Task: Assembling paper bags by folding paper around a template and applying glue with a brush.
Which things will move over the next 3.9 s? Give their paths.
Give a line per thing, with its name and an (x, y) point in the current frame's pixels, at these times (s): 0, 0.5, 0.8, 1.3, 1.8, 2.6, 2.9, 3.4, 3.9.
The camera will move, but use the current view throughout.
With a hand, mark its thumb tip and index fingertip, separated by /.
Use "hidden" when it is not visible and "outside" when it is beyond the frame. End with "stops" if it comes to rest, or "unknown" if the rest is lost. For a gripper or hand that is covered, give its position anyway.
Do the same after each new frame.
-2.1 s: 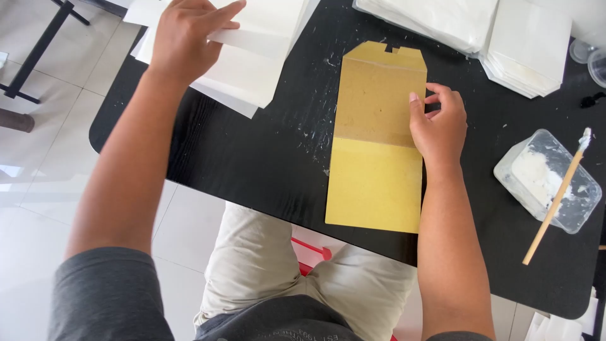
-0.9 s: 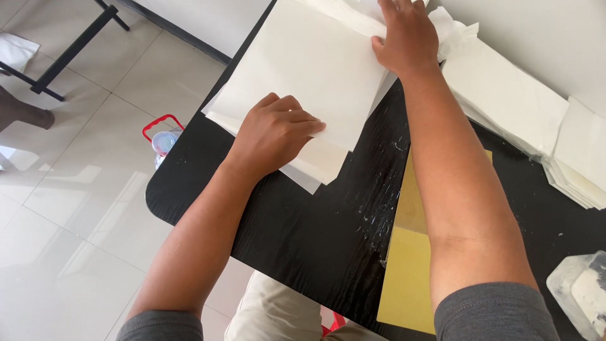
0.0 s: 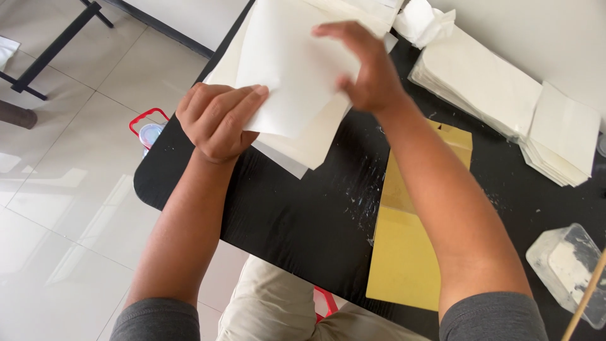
white paper sheet: (292, 57) (371, 107) (491, 167) (529, 193) (509, 167) (463, 180) (463, 179) (459, 175) (454, 177)
yellow and brown cardboard template: (415, 208) (415, 208) (415, 208) (415, 208) (415, 208) (415, 208) (415, 208) (412, 231) hidden
left hand: (250, 123)/(261, 93) (259, 128)/(277, 117) (373, 111)/(374, 92) (439, 88)/(398, 112) (426, 89)/(390, 108) (422, 113)/(409, 87) (413, 148)/(418, 133) (412, 118)/(414, 128) unknown
right hand: (339, 84)/(316, 34) (460, 104)/(456, 95) outside outside outside (472, 193)/(482, 169) (469, 196)/(481, 171) (473, 194)/(482, 171) (467, 196)/(481, 172)

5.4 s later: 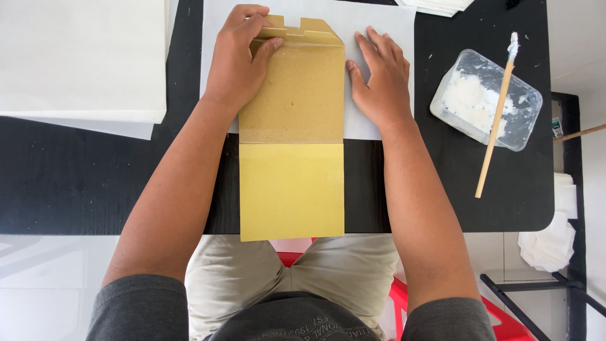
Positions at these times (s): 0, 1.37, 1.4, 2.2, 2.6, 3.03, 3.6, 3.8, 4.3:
white paper sheet: (311, 8) (310, 72) (310, 73) (302, 76) (306, 65) stops
yellow and brown cardboard template: (292, 131) (306, 130) (306, 130) (303, 127) stops
left hand: (276, 34)/(270, 30) (292, 38)/(293, 48) (293, 38)/(293, 46) (273, 38)/(289, 33) (279, 34)/(295, 30) (280, 35)/(293, 36) (281, 39)/(293, 39) stops
right hand: (352, 61)/(357, 33) (368, 109)/(375, 78) (367, 108)/(377, 76) (364, 114)/(372, 81) (369, 108)/(370, 81) (371, 107)/(369, 80) (361, 111)/(369, 79) stops

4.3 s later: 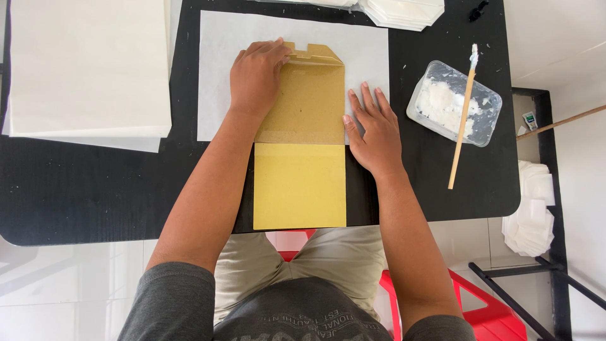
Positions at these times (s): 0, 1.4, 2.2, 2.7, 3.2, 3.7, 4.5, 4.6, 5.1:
left hand: (277, 59)/(287, 57) (320, 99)/(316, 61) (320, 104)/(319, 65) (320, 105)/(320, 67) (320, 106)/(319, 67) (319, 105)/(317, 63) (290, 76)/(304, 55) (289, 69)/(300, 47) (313, 95)/(302, 45)
right hand: (348, 118)/(350, 92) (363, 114)/(373, 88) (363, 114)/(371, 88) (363, 114)/(371, 88) (363, 114)/(371, 88) (362, 106)/(372, 79) (308, 103)/(300, 72) (303, 106)/(294, 77) (308, 162)/(337, 128)

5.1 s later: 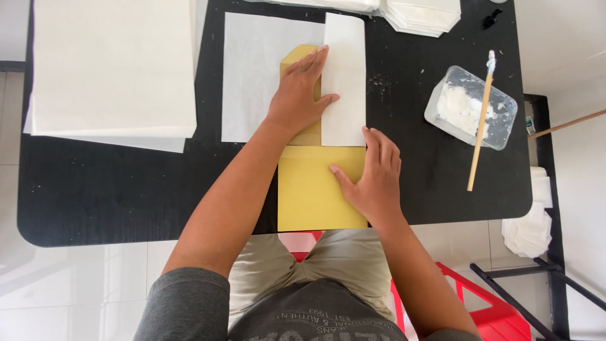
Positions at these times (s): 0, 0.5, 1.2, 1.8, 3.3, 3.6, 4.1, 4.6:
white paper sheet: (312, 81) (329, 94) (329, 92) (329, 93) (327, 94) (320, 95) (328, 94) (327, 93)
yellow and brown cardboard template: (322, 137) (336, 147) stops
left hand: (337, 97)/(328, 48) (343, 109)/(352, 70) (360, 151)/(374, 132) (358, 144)/(372, 124) (375, 142)/(381, 111) (394, 85)/(387, 44) (380, 141)/(389, 109) (386, 98)/(384, 62)
right hand: (335, 163)/(365, 129) (355, 179)/(375, 150) (353, 178)/(372, 149) (356, 179)/(375, 152) (366, 177)/(377, 152) stops

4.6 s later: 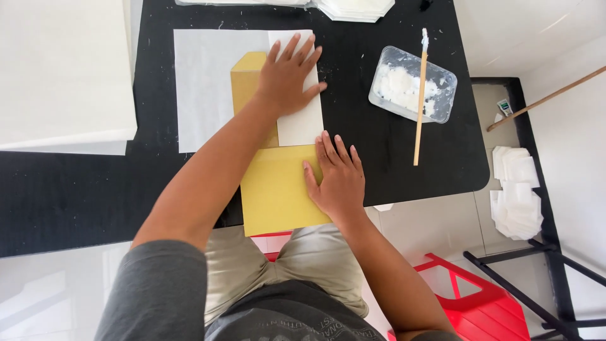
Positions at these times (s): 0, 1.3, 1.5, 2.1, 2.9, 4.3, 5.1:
left hand: (324, 87)/(318, 53) (220, 94)/(192, 73) (220, 97)/(189, 71) (213, 94)/(217, 71) (192, 77)/(191, 90) (280, 107)/(277, 94) (292, 115)/(277, 74)
right hand: (306, 166)/(317, 141) (283, 75)/(291, 49) (283, 75)/(291, 48) (285, 76)/(292, 48) (284, 76)/(291, 48) (283, 73)/(292, 45) (271, 77)/(260, 59)

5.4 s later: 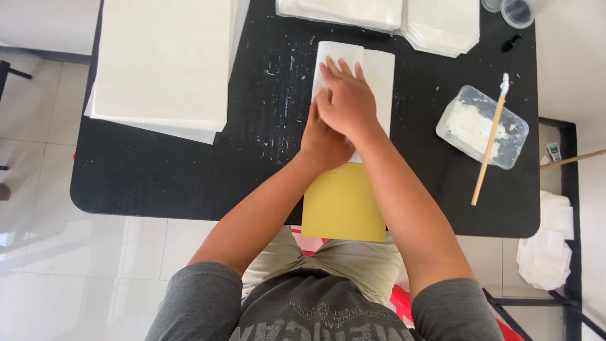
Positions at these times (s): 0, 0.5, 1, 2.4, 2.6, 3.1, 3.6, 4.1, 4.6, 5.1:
white paper sheet: (352, 102) (356, 106) (355, 98) (353, 104) (353, 105) (373, 110) stops
yellow and brown cardboard template: (347, 155) (347, 155) (347, 155) (347, 155) (347, 155) (365, 160) stops
left hand: (361, 136)/(356, 98) (355, 139)/(354, 106) (356, 141)/(357, 107) (359, 124)/(351, 85) (369, 126)/(354, 85) (377, 126)/(374, 90) (366, 91)/(363, 65) (359, 137)/(345, 106) (355, 96)/(345, 70) (352, 170)/(335, 156)
right hand: (326, 86)/(324, 62) (311, 66)/(319, 46) (301, 81)/(316, 65) (367, 138)/(379, 113) (366, 151)/(378, 126) (377, 120)/(384, 95) (379, 118)/(377, 94) stops

